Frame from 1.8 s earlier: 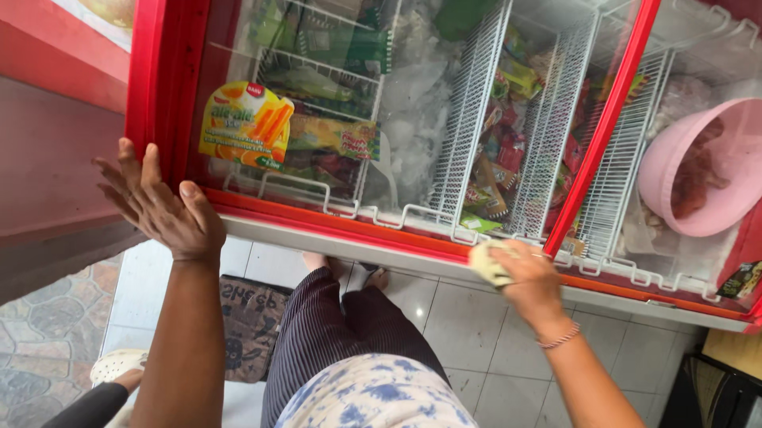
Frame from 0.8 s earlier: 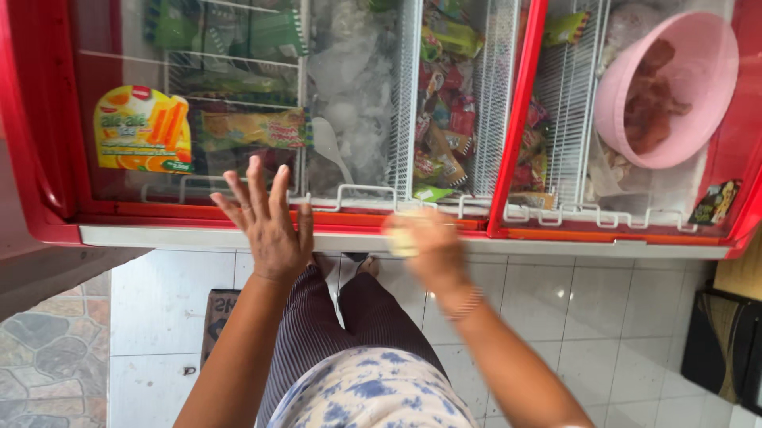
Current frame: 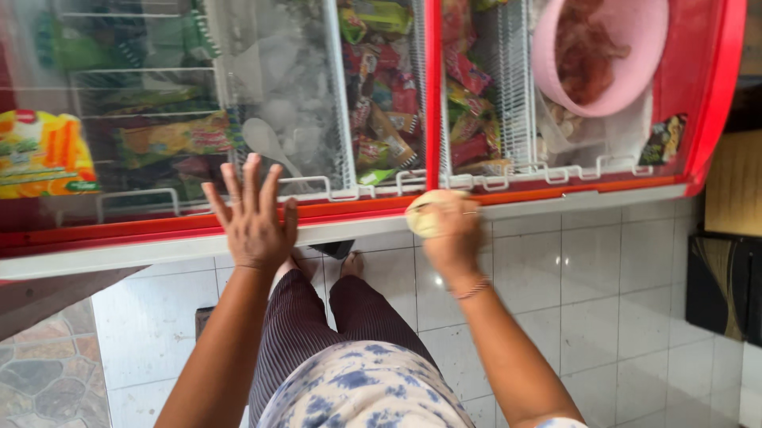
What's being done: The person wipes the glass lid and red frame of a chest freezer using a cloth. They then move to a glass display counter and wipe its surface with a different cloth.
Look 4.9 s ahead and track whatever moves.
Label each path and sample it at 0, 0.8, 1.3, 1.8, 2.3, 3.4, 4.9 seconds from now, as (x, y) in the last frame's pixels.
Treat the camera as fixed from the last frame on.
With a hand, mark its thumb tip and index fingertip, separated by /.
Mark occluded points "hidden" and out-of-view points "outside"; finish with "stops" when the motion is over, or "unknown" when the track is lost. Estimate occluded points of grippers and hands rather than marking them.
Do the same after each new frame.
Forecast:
pale yellow cloth: (426, 213) (512, 200) (461, 191) (593, 149) (704, 123) (654, 88) (692, 20)
left hand: (289, 198)/(274, 169) (286, 188)/(269, 158) (290, 189)/(272, 161) (358, 177)/(339, 142) (506, 153)/(507, 117) (527, 101)/(521, 69) (510, 80)/(502, 48)
right hand: (443, 217)/(439, 211) (527, 192)/(527, 184) (472, 191)/(480, 180) (588, 152)/(599, 139) (675, 127)/(706, 114) (659, 97)/(665, 87) (687, 33)/(690, 30)

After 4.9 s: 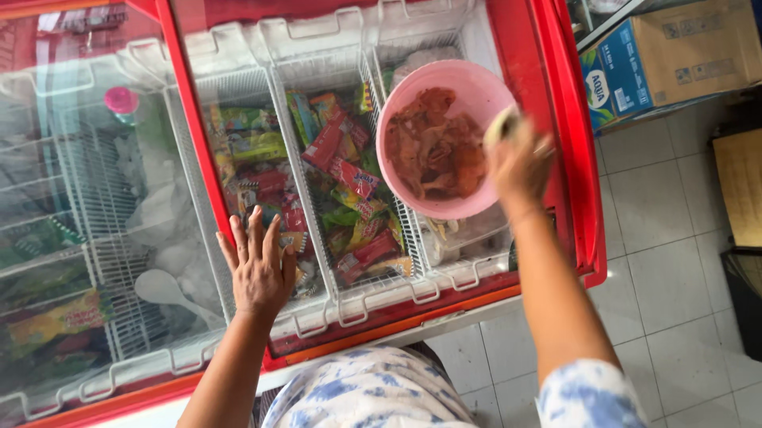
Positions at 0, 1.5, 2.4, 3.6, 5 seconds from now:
pale yellow cloth: (501, 126) (567, 218) (573, 176) (526, 216) (615, 253)
left hand: (289, 248)/(274, 218) (288, 241)/(270, 211) (293, 244)/(274, 213) (299, 234)/(283, 208) (307, 232)/(292, 205)
right hand: (497, 142)/(505, 133) (552, 226)/(565, 215) (553, 184)/(562, 179) (519, 230)/(535, 220) (610, 265)/(610, 268)

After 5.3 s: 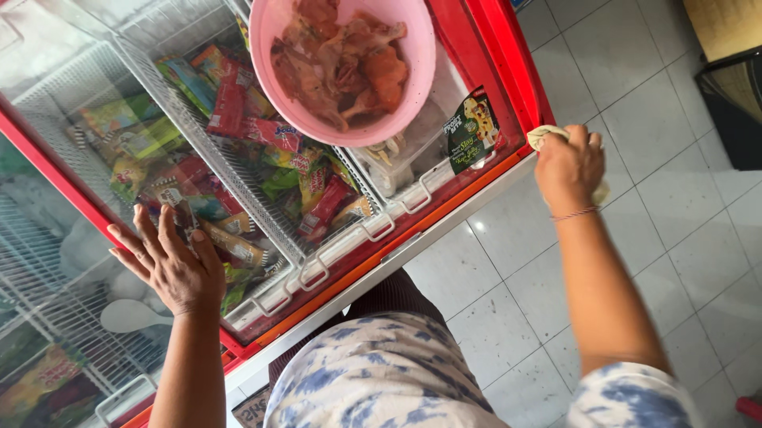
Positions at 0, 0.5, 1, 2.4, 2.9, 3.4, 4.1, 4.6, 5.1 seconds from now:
pale yellow cloth: (547, 138) (530, 147) (533, 139) (380, 236) (322, 269) (299, 287) (295, 297) (227, 347) (280, 309)
left hand: (196, 230)/(169, 207) (195, 231)/(168, 208) (192, 229)/(164, 208) (216, 360)/(198, 339) (182, 370)/(163, 350) (177, 374)/(158, 353) (178, 369)/(155, 349) (181, 371)/(156, 348) (187, 368)/(162, 345)
right hand: (541, 149)/(542, 152) (522, 158)/(523, 158) (536, 141)/(536, 143) (371, 246)/(371, 245) (334, 271)/(331, 269) (304, 291)/(311, 288) (304, 306)/(303, 299) (229, 358)/(226, 355) (274, 324)/(279, 318)

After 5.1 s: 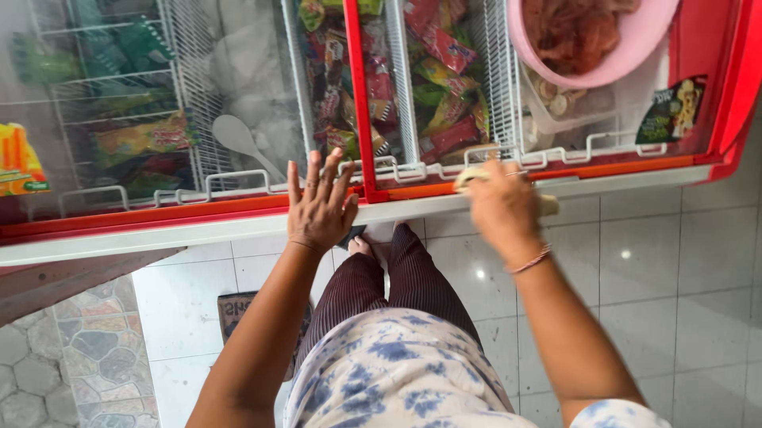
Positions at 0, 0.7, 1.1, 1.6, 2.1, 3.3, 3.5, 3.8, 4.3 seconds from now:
pale yellow cloth: (474, 180) (510, 181) (364, 203) (433, 184) (299, 182) outside outside outside (390, 124)
left hand: (355, 194)/(349, 162) (354, 191)/(351, 161) (299, 189)/(287, 159) (260, 259)/(244, 236) (263, 235)/(245, 210) (267, 174)/(246, 154) (264, 175)/(241, 156) (265, 173)/(242, 154) (265, 167)/(243, 148)
right hand: (462, 191)/(464, 189) (498, 188)/(505, 185) (366, 215)/(364, 205) (437, 193)/(452, 172) (311, 207)/(297, 188) outside outside outside (396, 119)/(387, 102)

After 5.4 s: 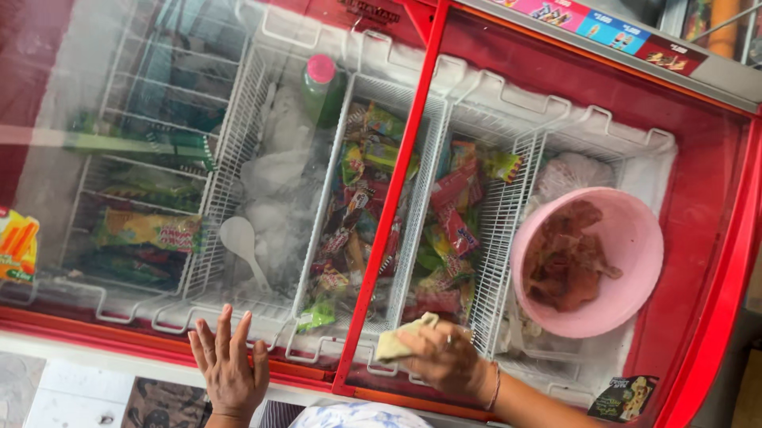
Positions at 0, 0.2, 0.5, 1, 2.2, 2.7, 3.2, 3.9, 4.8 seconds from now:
pale yellow cloth: (402, 339) (405, 208) (520, 58) hidden (296, 161) (262, 322) (317, 383) (421, 387) (491, 417)
left hand: (259, 342)/(246, 316) (259, 342)/(246, 316) (259, 345)/(245, 319) (271, 346)/(253, 320) (254, 347)/(228, 321) (248, 363)/(216, 328) (232, 368)/(202, 327) (227, 367)/(205, 332) outside
right hand: (408, 355)/(392, 349) (417, 223)/(418, 208) (520, 76)/(529, 62) unknown

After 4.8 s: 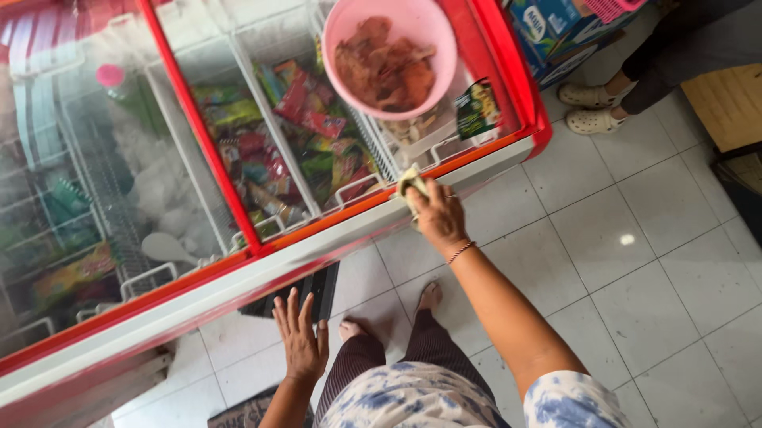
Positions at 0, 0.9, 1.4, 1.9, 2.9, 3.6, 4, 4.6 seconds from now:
pale yellow cloth: (411, 188) (552, 154) (549, 146) (559, 95) (561, 47) (590, 41) (612, 47) (611, 25)
left hand: (322, 321)/(308, 296) (488, 231)/(481, 206) (538, 152)/(530, 140) (528, 122)/(516, 98) (550, 73)/(541, 58) (590, 50)/(568, 49) (618, 28)/(601, 17) (595, 36)/(574, 28)
right hand: (419, 207)/(412, 186) (558, 144)/(561, 133) (576, 124)/(556, 117) (564, 101)/(590, 60) (553, 33)/outside (621, 15)/(597, 22) (631, 32)/(588, 47) (636, 4)/(625, 0)

